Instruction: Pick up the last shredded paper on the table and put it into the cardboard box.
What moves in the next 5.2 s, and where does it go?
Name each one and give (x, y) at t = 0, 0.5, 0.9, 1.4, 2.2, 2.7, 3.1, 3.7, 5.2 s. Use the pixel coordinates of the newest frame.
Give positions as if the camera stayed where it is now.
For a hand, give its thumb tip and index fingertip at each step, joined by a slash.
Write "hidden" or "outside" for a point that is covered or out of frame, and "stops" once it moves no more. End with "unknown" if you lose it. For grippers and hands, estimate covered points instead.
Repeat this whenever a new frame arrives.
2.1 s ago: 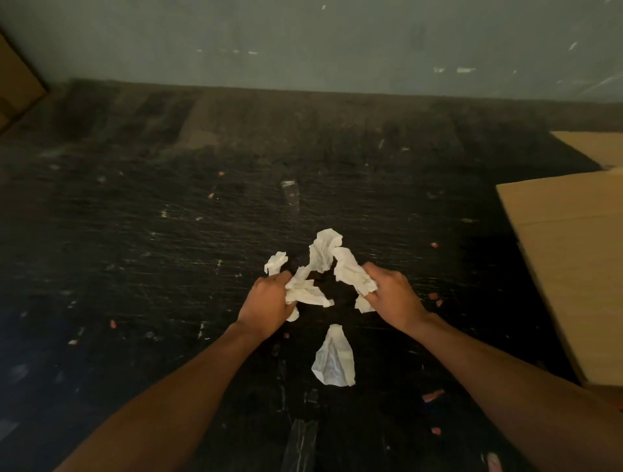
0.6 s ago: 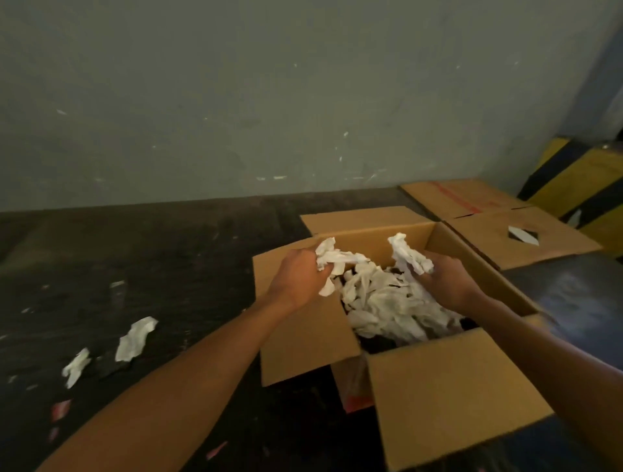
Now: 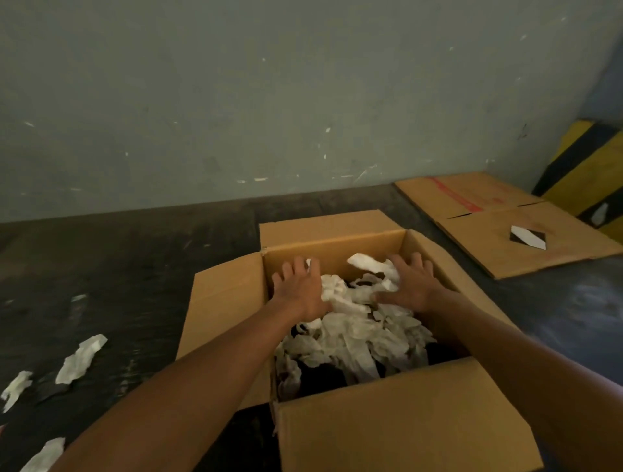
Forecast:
few white paper scraps: (80, 359) (80, 359) (80, 359) (80, 359) (80, 359) (80, 359) (80, 359) (59, 368) (253, 329)
left hand: (337, 304)/(316, 261) (362, 356)/(343, 301) (363, 375)/(353, 315) (357, 378)/(350, 325) (180, 376)/(187, 323) outside outside outside (108, 398)/(117, 355)
right hand: (370, 296)/(386, 254) (366, 315)/(371, 302) (366, 340)/(362, 301) (376, 359)/(379, 322) (254, 342)/(272, 303) outside/(37, 453) outside/(20, 456) (4, 426)/(3, 372) (193, 365)/(209, 361)

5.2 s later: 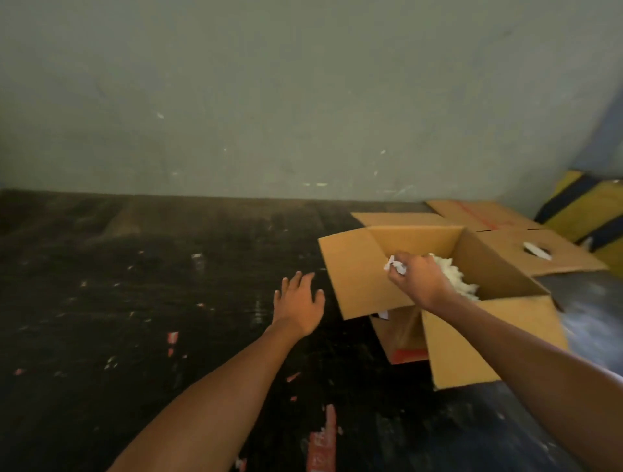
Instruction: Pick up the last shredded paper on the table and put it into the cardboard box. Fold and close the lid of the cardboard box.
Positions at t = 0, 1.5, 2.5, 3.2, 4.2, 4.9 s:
cardboard box: (438, 297) (457, 283) (462, 289) (469, 295) (444, 308) (426, 310)
left hand: (321, 290)/(312, 271) (388, 266)/(371, 241) (387, 264)/(370, 242) (382, 265)/(367, 241) (345, 282)/(323, 249) (310, 294)/(294, 316)
right hand: (392, 267)/(394, 269) (391, 257)/(385, 250) (432, 286)/(427, 274) (502, 252)/(496, 249) (533, 239)/(529, 237) (414, 309)/(408, 316)

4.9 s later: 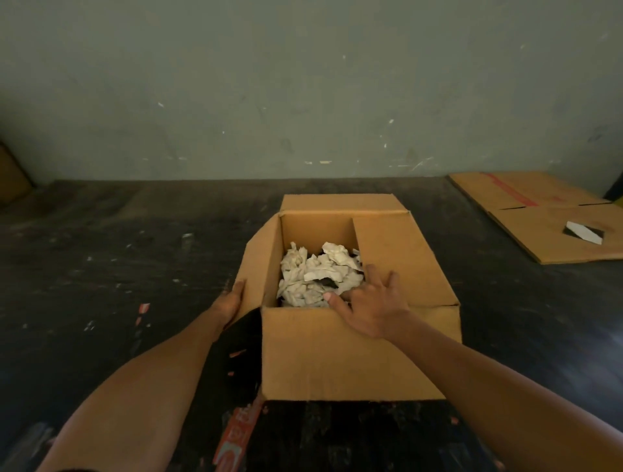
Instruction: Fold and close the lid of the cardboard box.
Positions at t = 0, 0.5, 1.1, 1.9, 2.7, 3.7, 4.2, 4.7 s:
cardboard box: (346, 297) (345, 295) (352, 298) (351, 291) (353, 277) (353, 281) (351, 283) (350, 287)
left hand: (242, 275)/(237, 296) (202, 228)/(211, 236) (244, 308)/(280, 275) (272, 298)/(279, 281) (289, 248)/(273, 237) (287, 248)/(263, 216) (285, 251)/(274, 237) (290, 249)/(282, 231)
right hand: (327, 295)/(345, 303) (301, 310)/(339, 319) (347, 316)/(343, 308) (428, 302)/(426, 288) (393, 211)/(403, 206) (408, 221)/(398, 219) (387, 245)/(395, 228) (393, 248)/(396, 230)

